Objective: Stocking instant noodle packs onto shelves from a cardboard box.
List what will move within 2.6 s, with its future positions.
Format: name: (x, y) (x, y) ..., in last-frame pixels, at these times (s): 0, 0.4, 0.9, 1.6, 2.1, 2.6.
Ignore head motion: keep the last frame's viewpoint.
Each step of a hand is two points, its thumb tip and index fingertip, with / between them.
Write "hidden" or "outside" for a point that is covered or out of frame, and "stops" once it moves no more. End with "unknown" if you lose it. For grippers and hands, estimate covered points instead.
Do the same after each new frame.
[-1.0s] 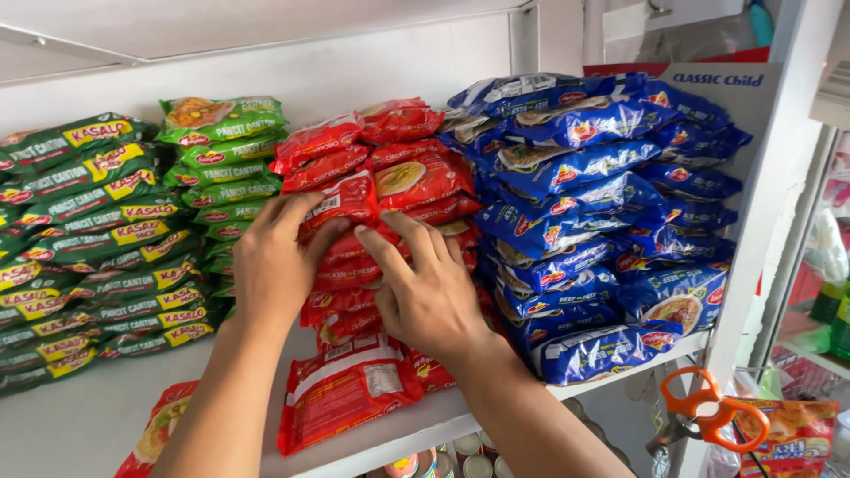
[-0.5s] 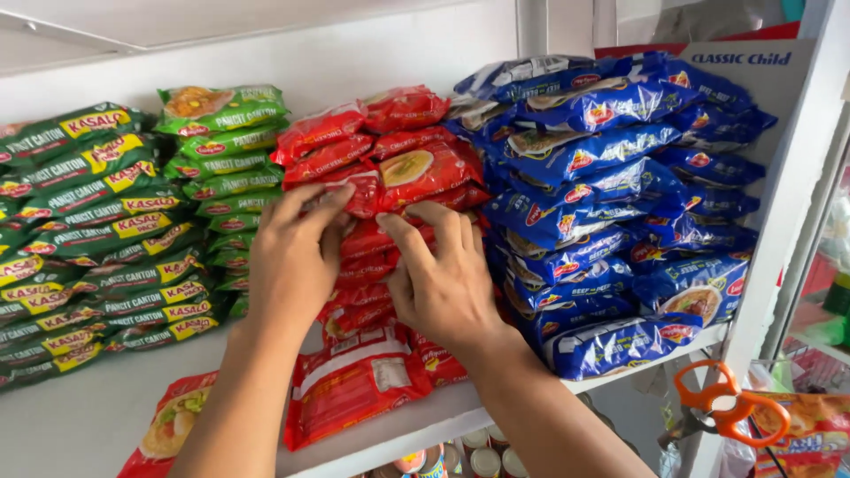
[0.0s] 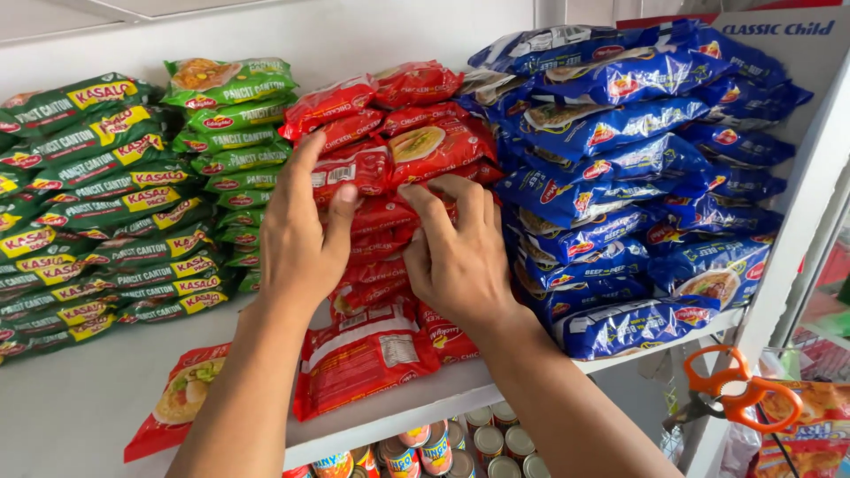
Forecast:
left hand: (353, 190)/(321, 137) (299, 180)/(275, 148) (298, 186)/(278, 168) (291, 205)/(265, 195) (383, 309)/(349, 268) outside
right hand: (422, 237)/(406, 188) (424, 234)/(411, 190) (425, 233)/(414, 195) (433, 226)/(424, 196) (428, 282)/(424, 252) outside

